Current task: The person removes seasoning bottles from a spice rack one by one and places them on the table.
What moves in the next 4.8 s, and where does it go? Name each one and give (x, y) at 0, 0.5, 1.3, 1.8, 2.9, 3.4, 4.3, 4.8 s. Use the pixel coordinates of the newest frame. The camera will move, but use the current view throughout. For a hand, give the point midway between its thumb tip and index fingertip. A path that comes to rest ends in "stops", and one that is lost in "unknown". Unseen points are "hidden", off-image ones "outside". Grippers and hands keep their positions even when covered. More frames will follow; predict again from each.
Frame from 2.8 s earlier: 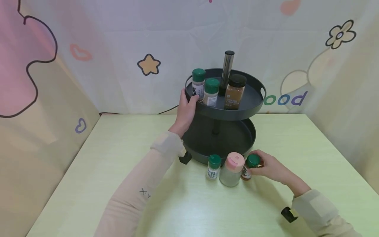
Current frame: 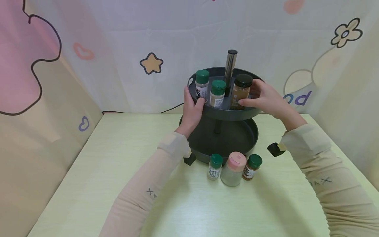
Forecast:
brown spice jar with black lid: (241, 92) (241, 92) (242, 92) (243, 91) (248, 86) (250, 84) (259, 83) (267, 91)
right hand: (238, 94) (237, 96) (238, 96) (240, 93) (244, 85) (246, 84) (255, 83) (264, 90)

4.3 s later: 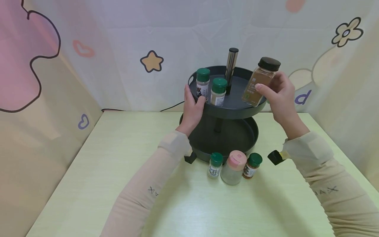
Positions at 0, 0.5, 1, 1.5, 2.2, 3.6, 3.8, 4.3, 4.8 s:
brown spice jar with black lid: (261, 82) (269, 90) (273, 96) (276, 104) (278, 116) (277, 136) (276, 138) (274, 144) (272, 148)
right hand: (257, 82) (265, 89) (270, 94) (272, 101) (274, 113) (273, 134) (273, 135) (270, 141) (269, 145)

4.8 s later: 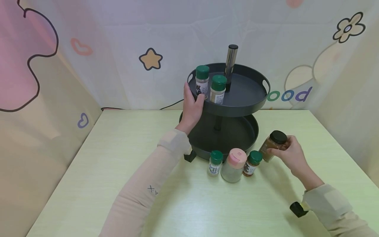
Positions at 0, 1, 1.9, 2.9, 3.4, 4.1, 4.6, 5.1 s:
brown spice jar with black lid: (272, 146) (268, 154) (267, 157) stops
right hand: (269, 143) (265, 152) (263, 155) (264, 150) (269, 143) (269, 137) (268, 136) (267, 132)

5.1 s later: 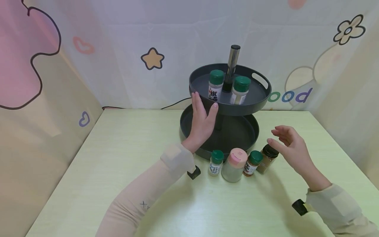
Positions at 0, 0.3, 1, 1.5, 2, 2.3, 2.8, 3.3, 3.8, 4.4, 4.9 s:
green-capped shaker of pale seasoning: (240, 91) (240, 91) (240, 91) (240, 91) (240, 91) (241, 92) (241, 92) (241, 92) (242, 91) (244, 88) (249, 84)
left hand: (206, 99) (206, 100) (198, 89) stops
right hand: (268, 132) (270, 130) (266, 106) (254, 95) (245, 90) (241, 89) (237, 92) (236, 96) (237, 95) (238, 90) (243, 82)

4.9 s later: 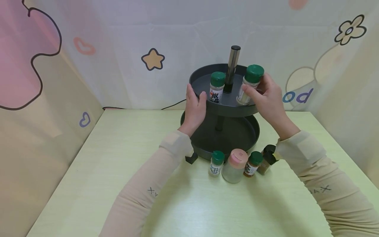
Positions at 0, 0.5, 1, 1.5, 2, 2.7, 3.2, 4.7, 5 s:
green-capped shaker of pale seasoning: (250, 84) (254, 83) (262, 84) (270, 89) (277, 96) (282, 108) (285, 118) (290, 133) (290, 137)
right hand: (243, 82) (248, 80) (256, 80) (263, 85) (269, 92) (275, 104) (277, 114) (284, 130) (284, 134)

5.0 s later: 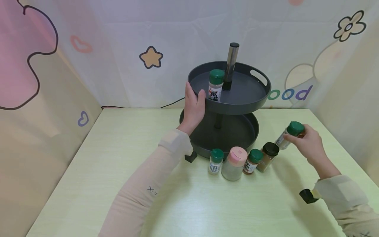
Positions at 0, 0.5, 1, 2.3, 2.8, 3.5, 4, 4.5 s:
green-capped shaker of pale seasoning: (289, 135) (289, 141) (286, 146) (282, 153) stops
right hand: (283, 132) (282, 136) (280, 142) (276, 149) (275, 149) (274, 150) (276, 149) (280, 146)

